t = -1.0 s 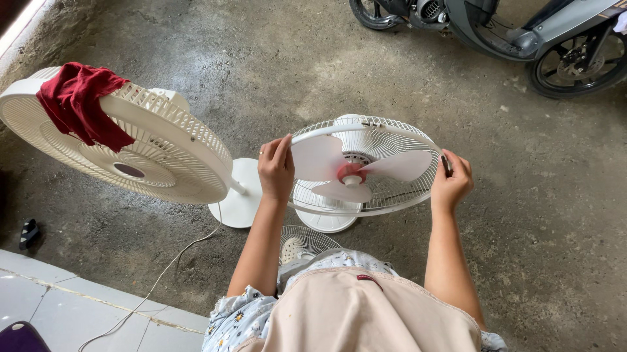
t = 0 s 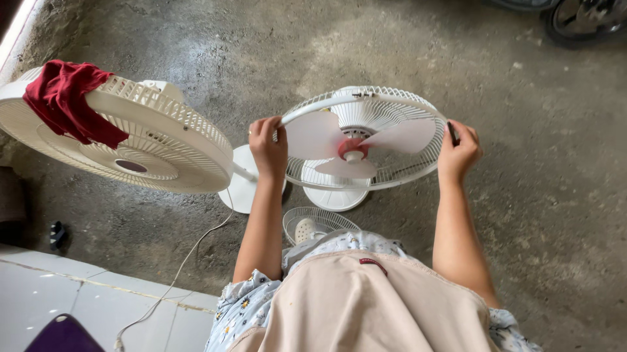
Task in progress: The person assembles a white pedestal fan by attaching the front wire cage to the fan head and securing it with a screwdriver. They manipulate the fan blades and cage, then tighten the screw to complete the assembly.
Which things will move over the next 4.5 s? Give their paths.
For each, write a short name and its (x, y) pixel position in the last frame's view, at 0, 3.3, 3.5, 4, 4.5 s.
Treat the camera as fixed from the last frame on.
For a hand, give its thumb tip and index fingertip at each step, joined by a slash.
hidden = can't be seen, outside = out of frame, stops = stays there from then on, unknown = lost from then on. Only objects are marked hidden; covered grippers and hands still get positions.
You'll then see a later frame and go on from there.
dark metal screwdriver shaft: (453, 134) (385, 96) (396, 126) (413, 177) (384, 188)
white pedestal fan with pink blades: (356, 145) (340, 114) (333, 114) (348, 137) (353, 139)
left hand: (280, 124)/(279, 118) (326, 70)/(328, 55) (316, 77)/(322, 57) (294, 172)/(282, 169) (302, 175)/(304, 172)
right hand: (448, 127)/(452, 122) (391, 74)/(394, 68) (426, 106)/(428, 100) (387, 172)/(395, 166) (384, 166)/(390, 170)

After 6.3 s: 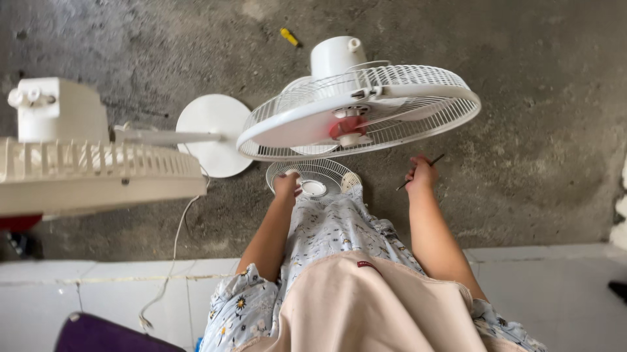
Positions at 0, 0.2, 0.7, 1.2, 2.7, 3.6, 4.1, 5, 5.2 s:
white wire front fan cage: (313, 186) (313, 186) (313, 186) (313, 186) (313, 186) (313, 186) (313, 186) (298, 178) (304, 177)
yellow screwdriver handle: (290, 37) (290, 37) (290, 37) (290, 37) (290, 37) (345, 53) (374, 66) (442, 96) (470, 107)
dark metal screwdriver shaft: (421, 172) (426, 173) (475, 152) (446, 106) (392, 74) (390, 72) (398, 66) (454, 80) (482, 91)
left hand: (299, 173)/(290, 172) (330, 177)/(331, 177) (420, 157)/(418, 156) (382, 84)/(364, 82) (302, 59)/(297, 63) (346, 52)/(342, 55) (405, 70)/(398, 63) (384, 154)/(375, 154) (399, 159)/(391, 159)
right hand: (417, 154)/(420, 151) (434, 157)/(437, 151) (477, 149)/(487, 140) (445, 108)/(445, 92) (388, 85)/(392, 69) (389, 85)/(394, 72) (390, 74)/(397, 68) (446, 88)/(447, 93) (472, 100)/(470, 102)

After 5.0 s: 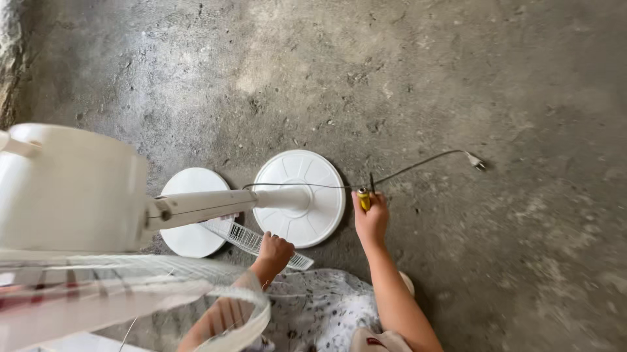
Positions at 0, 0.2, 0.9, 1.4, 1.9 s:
white wire front fan cage: (257, 243) (242, 255) outside outside outside
yellow screwdriver handle: (363, 199) (388, 232) outside outside hidden
dark metal screwdriver shaft: (372, 184) (397, 209) (305, 338) outside outside
left hand: (293, 254)/(285, 250) (291, 268)/(285, 266) outside outside/(2, 319) outside
right hand: (354, 194)/(363, 198) (377, 220)/(380, 220) outside outside outside

